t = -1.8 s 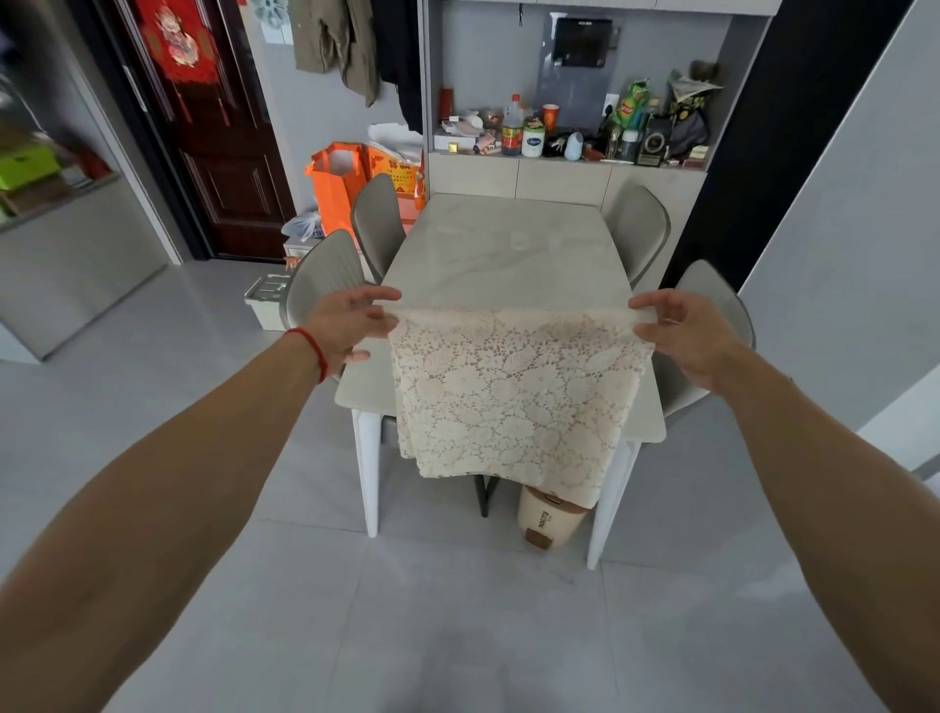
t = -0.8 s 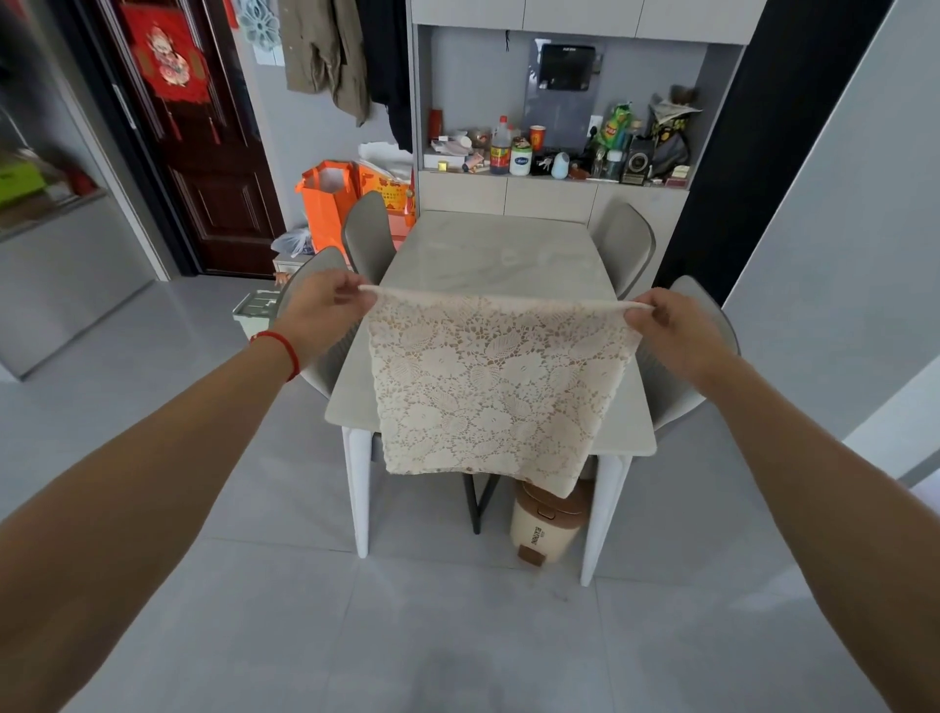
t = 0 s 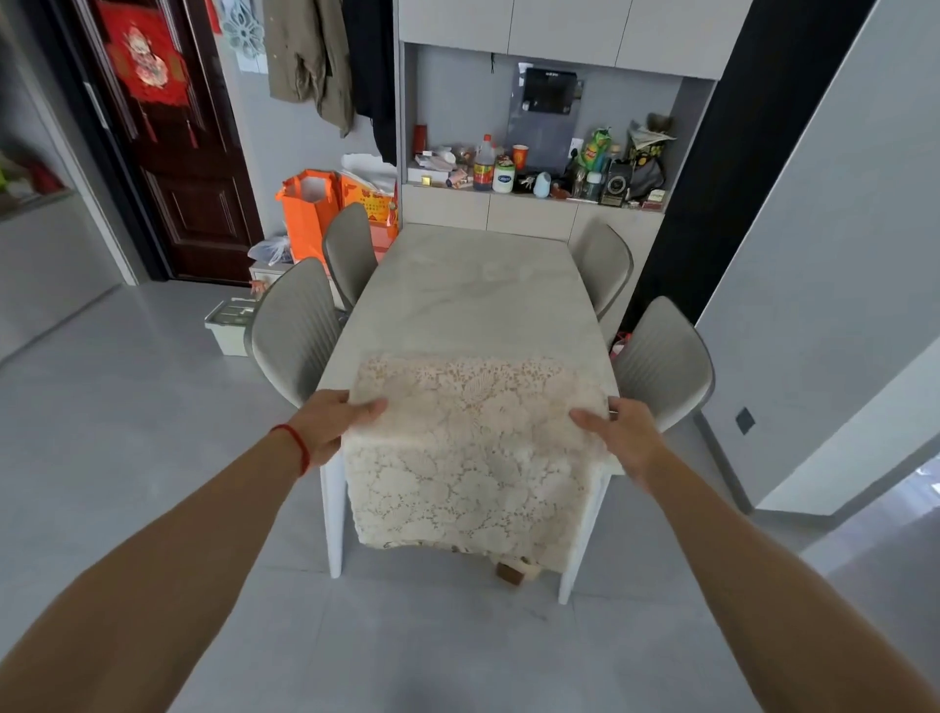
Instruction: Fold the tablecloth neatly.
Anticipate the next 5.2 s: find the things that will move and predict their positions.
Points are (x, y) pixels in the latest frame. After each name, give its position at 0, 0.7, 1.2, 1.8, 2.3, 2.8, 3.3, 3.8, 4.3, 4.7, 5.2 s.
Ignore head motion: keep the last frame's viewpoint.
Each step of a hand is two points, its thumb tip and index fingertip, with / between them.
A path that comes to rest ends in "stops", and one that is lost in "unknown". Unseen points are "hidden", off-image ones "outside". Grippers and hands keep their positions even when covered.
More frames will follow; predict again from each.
cream lace tablecloth: (477, 456) (470, 500) (480, 448) (476, 350) (479, 381) (453, 461) (465, 443) (464, 460) (462, 458) (477, 454) (486, 413)
left hand: (389, 400)/(387, 402) (387, 441)/(383, 438) (370, 416)/(378, 380) (356, 296)/(355, 296) (396, 359)/(406, 339) (421, 436)/(434, 431) (434, 429)/(452, 400) (419, 464)/(441, 393) (399, 450)/(433, 376) (388, 403)/(404, 403) (407, 346)/(440, 380)
right hand: (566, 412)/(568, 405) (568, 442)/(567, 442) (580, 412)/(579, 388) (585, 315)/(592, 318) (567, 276)/(567, 265) (539, 420)/(529, 403) (542, 401)/(500, 416) (498, 464)/(502, 426) (524, 460)/(519, 406) (562, 399)/(536, 400) (543, 418)/(535, 398)

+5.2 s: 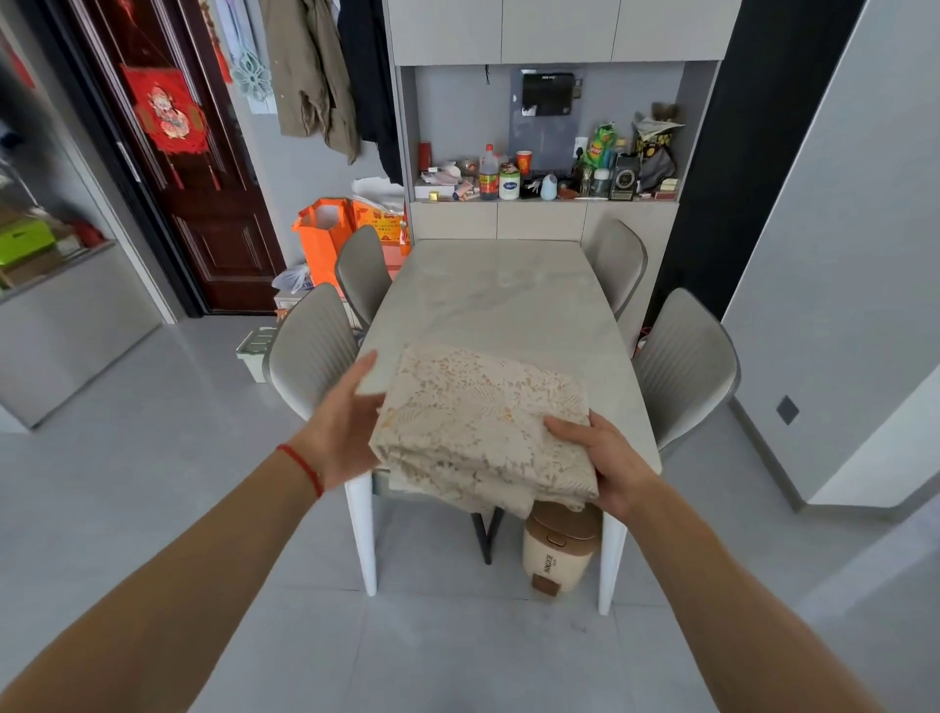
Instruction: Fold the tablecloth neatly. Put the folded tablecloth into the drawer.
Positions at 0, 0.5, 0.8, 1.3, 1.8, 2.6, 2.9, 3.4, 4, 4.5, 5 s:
cream lace tablecloth: (485, 426) (469, 466) (422, 493) (174, 524) outside outside hidden hidden hidden hidden hidden
left hand: (399, 366)/(437, 396) (415, 469)/(410, 455) (368, 513)/(372, 484) (114, 528)/(121, 499) outside outside unknown
right hand: (542, 427)/(536, 407) (514, 493)/(515, 456) (464, 501)/(477, 449) (168, 525)/(173, 455) outside outside outside unknown

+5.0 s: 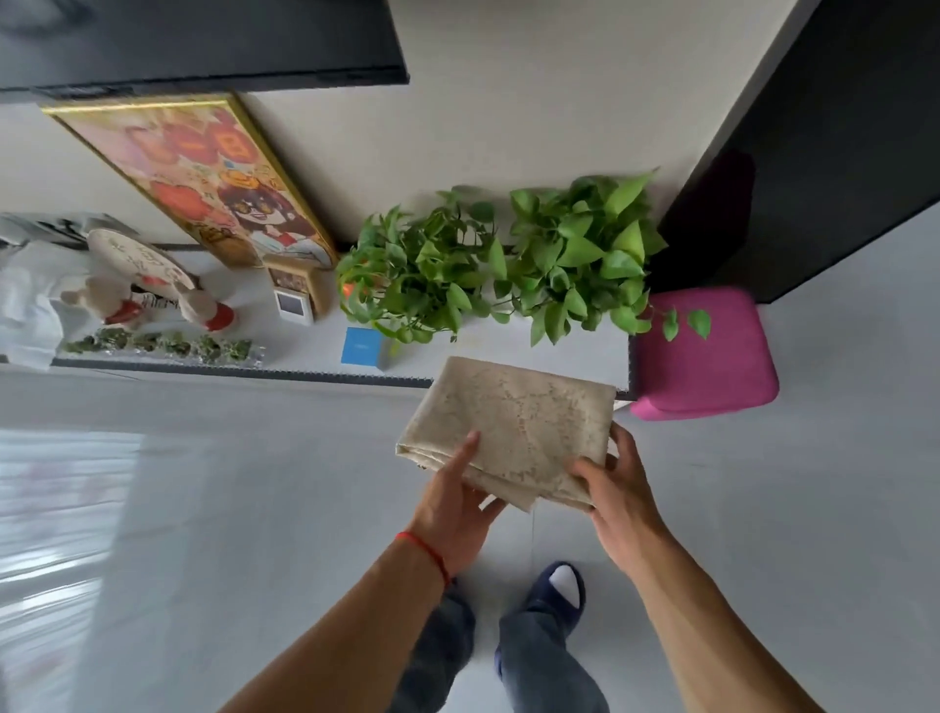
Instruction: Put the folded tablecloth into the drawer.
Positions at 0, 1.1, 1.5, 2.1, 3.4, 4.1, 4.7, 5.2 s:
cream lace tablecloth: (511, 431) (518, 359) (518, 359) (518, 359) (518, 359) (518, 361) (510, 453) (508, 440)
grey cabinet drawer: (512, 428) (512, 428) (512, 428) (511, 436) (486, 528) stops
left hand: (488, 441)/(491, 436) (457, 420)/(452, 417) (442, 409)/(447, 401) (425, 421)/(437, 417) (478, 482)/(483, 482) (464, 355)/(456, 339) (464, 440)/(473, 437) (479, 437)/(479, 417)
right hand: (563, 460)/(585, 422) (541, 443)/(540, 439) (580, 404)/(568, 404) (575, 438)/(564, 432) (508, 472)/(511, 479) (555, 350)/(566, 345) (543, 443)/(542, 430) (547, 436)/(556, 415)

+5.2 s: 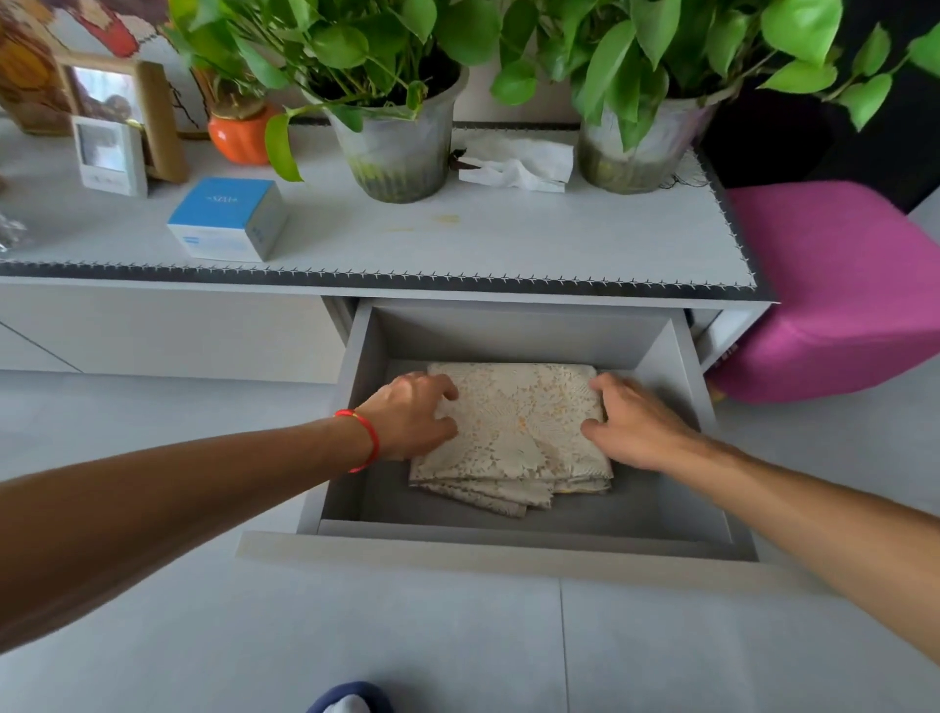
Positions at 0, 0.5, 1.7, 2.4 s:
grey cabinet drawer: (529, 529) (533, 564) (526, 343) (523, 328)
left hand: (451, 420)/(452, 390) (509, 574)/(545, 493) (451, 347)/(474, 246) (447, 329)/(470, 244)
right hand: (585, 423)/(594, 390) (555, 528)/(529, 488) (563, 345)/(586, 253) (580, 320)/(599, 248)

